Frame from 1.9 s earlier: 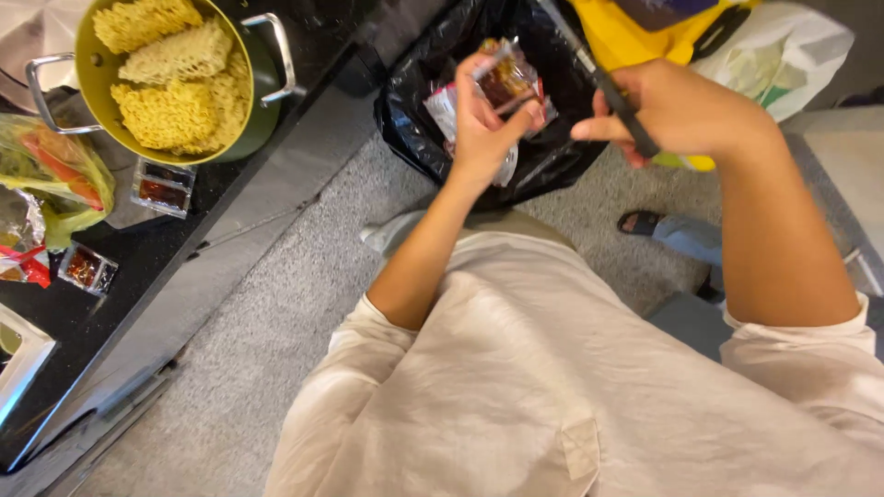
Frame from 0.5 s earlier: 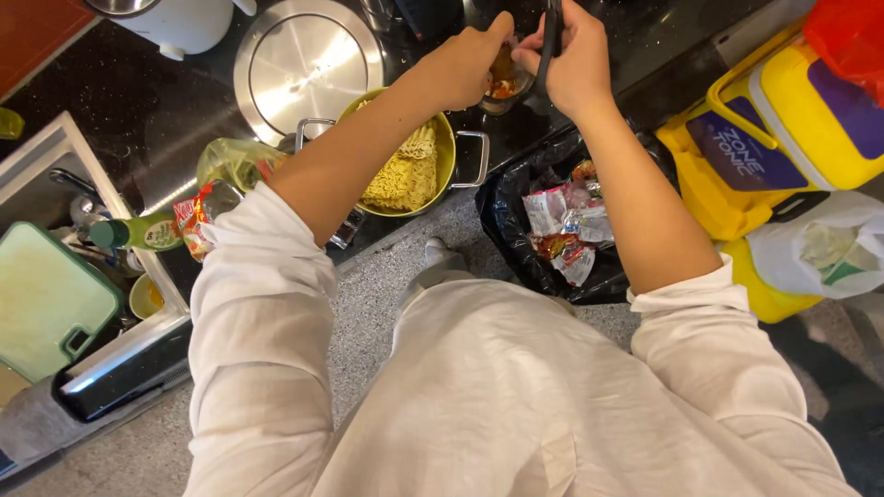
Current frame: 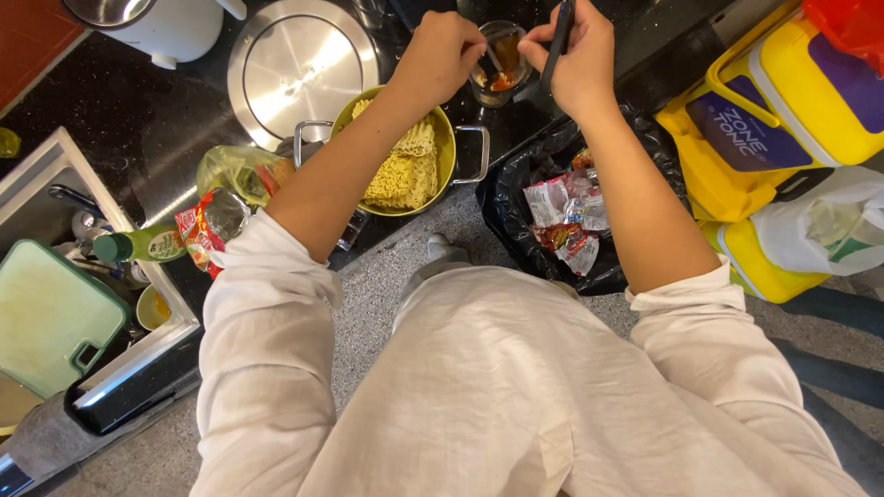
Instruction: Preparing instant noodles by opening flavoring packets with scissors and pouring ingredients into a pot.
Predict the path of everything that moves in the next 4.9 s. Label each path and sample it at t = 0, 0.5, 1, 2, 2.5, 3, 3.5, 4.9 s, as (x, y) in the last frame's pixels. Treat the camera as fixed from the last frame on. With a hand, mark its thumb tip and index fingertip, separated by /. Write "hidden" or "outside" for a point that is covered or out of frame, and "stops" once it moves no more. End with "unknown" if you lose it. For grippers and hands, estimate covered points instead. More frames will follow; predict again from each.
black-handled scissors: (562, 25) (555, 16) (553, 20) (515, 24) (503, 26) stops
clear sauce packet: (503, 52) (499, 47) (495, 58) (487, 64) (487, 66) (483, 65) (478, 63) (479, 53)
left hand: (482, 49)/(483, 45) (479, 41)/(476, 39) (474, 49)/(475, 41) (484, 72)/(482, 60) (479, 62)/(478, 53) (478, 62)/(475, 52) (472, 64)/(474, 52) (473, 65)/(463, 56)
right hand: (522, 46)/(552, 31) (513, 41)/(542, 31) (518, 41)/(533, 34) (489, 68)/(510, 48) (483, 72)/(490, 47) (482, 70)/(488, 45) (480, 68)/(491, 47) (482, 66)/(497, 41)

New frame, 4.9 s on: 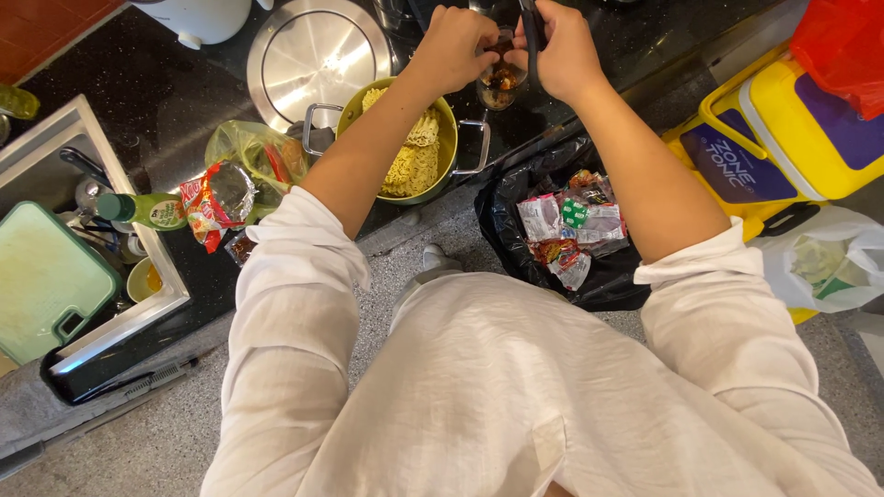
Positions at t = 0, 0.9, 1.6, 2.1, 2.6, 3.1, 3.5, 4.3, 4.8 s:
black-handled scissors: (529, 18) (533, 21) (531, 21) (536, 35) (530, 6) (534, 2) (553, 12) (699, 63) (661, 226)
clear sauce packet: (503, 47) (503, 42) (504, 39) (508, 38) (499, 39) (500, 36) (509, 38) (658, 31) (632, 218)
left hand: (496, 59)/(487, 49) (494, 57)/(498, 34) (495, 47)/(508, 11) (498, 50)/(496, 19) (494, 58)/(495, 7) (493, 56)/(486, 11) (509, 50)/(489, 7) (526, 155)/(570, 158) (562, 245)/(555, 239)
right hand: (505, 59)/(521, 35) (511, 49)/(520, 18) (509, 48)/(518, 20) (512, 46)/(527, 27) (508, 51)/(514, 21) (509, 50)/(527, 31) (519, 49)/(538, 34) (665, 43)/(677, 54) (629, 221)/(640, 227)

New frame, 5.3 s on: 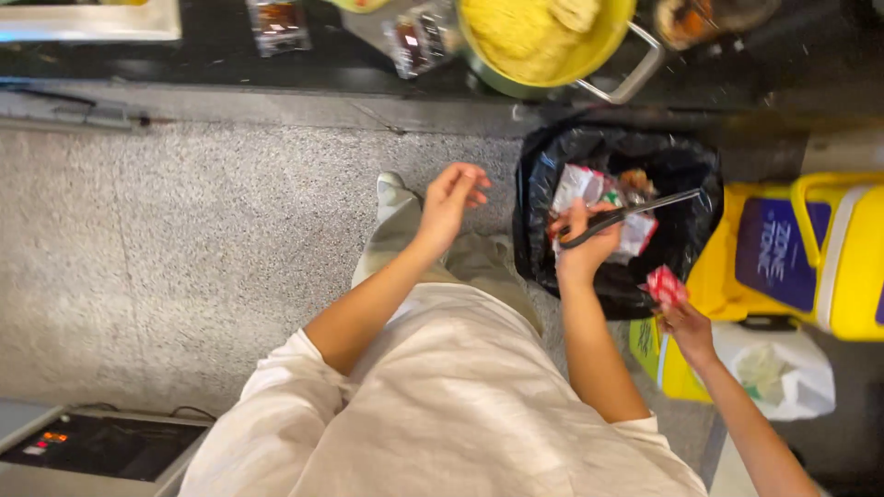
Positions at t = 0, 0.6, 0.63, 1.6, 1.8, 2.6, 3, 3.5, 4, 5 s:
black-handled scissors: (622, 214) (405, 56) (400, 47) outside outside outside outside outside outside outside
clear sauce packet: (279, 23) (365, 48) (365, 45) (383, 37) (409, 50) (432, 46) outside (423, 30) stops
left hand: (472, 172)/(483, 176) (328, 68)/(310, 25) (325, 64)/(309, 25) outside outside outside outside (381, 10)/outside (389, 3)/outside (411, 12)/outside
right hand: (576, 203)/(594, 210) (372, 75)/(390, 59) (366, 70)/(384, 52) outside outside outside outside outside outside (413, 2)/outside

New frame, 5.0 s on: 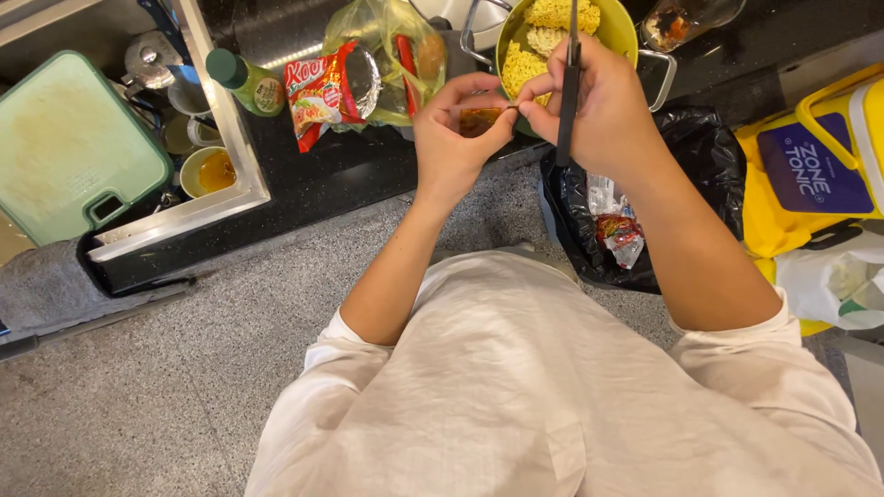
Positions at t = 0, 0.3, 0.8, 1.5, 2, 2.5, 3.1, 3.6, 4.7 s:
black-handled scissors: (572, 66) (609, 76) (740, 98) outside outside outside (753, 115) (761, 19) outside
clear sauce packet: (482, 120) (504, 118) (609, 122) (811, 76) outside outside (632, 95) (613, 75) (834, 52)
left hand: (511, 116)/(496, 82) (536, 121)/(511, 62) (635, 139)/(629, 64) (822, 95)/(792, 42) outside outside/(875, 80) (678, 103)/(627, 63) (649, 83)/(601, 48) (865, 76)/(839, 25)
right hand: (524, 110)/(557, 85) (548, 114)/(588, 92) (662, 124)/(716, 108) (882, 83)/outside outside outside (715, 171)/(721, 125) (683, 73)/(714, 42) (859, 168)/outside

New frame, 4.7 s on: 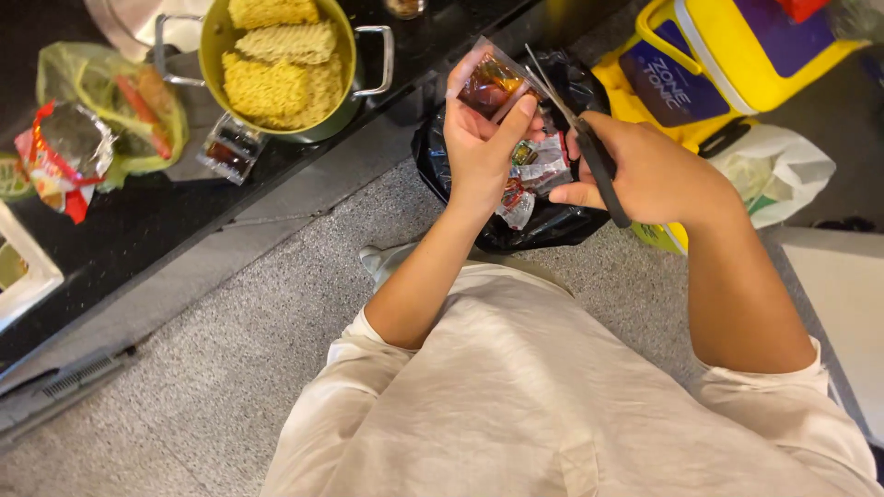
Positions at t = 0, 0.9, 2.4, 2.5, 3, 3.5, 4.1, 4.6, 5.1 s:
black-handled scissors: (579, 130) (614, 135) (610, 129) (609, 128) (603, 137) (620, 152) (648, 154) (543, 67) outside
clear sauce packet: (490, 83) (547, 79) (556, 98) (557, 98) (560, 115) (580, 138) (545, 145) outside outside
left hand: (526, 102)/(488, 50) (574, 102)/(545, 53) (580, 123)/(554, 72) (582, 125)/(559, 73) (583, 144)/(561, 91) (599, 169)/(585, 117) (559, 167)/(544, 123) outside outside
right hand: (554, 200)/(582, 156) (595, 196)/(616, 169) (592, 188)/(604, 164) (591, 187)/(599, 162) (586, 191)/(592, 174) (594, 200)/(605, 193) (607, 198)/(629, 196) (510, 107)/(520, 97) outside

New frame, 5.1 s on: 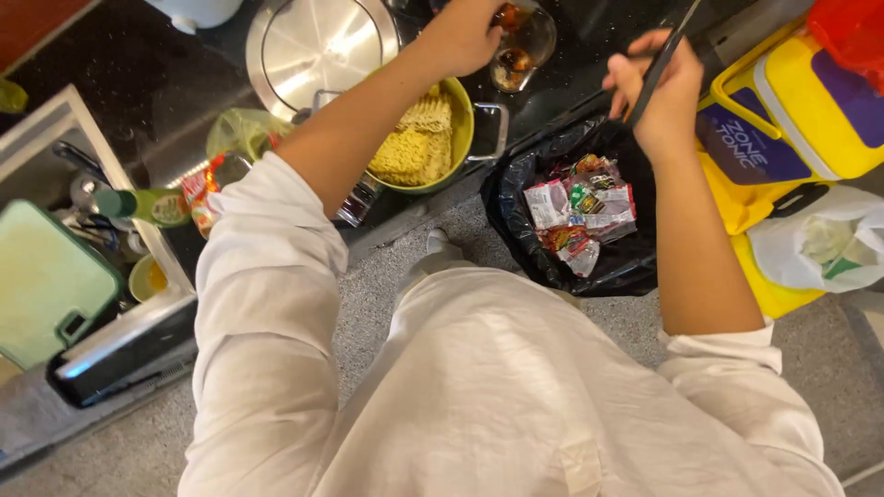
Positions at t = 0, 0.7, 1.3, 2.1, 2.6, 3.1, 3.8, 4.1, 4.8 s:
black-handled scissors: (668, 50) outside outside outside outside outside outside stops
clear sauce packet: (508, 18) (527, 25) (521, 27) (517, 25) (516, 32) (515, 32) (504, 30) stops
left hand: (497, 28)/(506, 2) (514, 15)/(518, 10) (507, 28)/(509, 21) (511, 20)/(508, 11) (508, 25)/(503, 24) (505, 29)/(504, 24) (493, 37)/(489, 32) (496, 44)/(491, 34) (498, 48)/(487, 32)
right hand: (609, 64)/(629, 51) (541, 18)/(563, 2) (532, 15)/outside (520, 27)/(537, 6) (522, 28)/(541, 5) (520, 31)/(541, 5) (509, 35)/(528, 11) stops

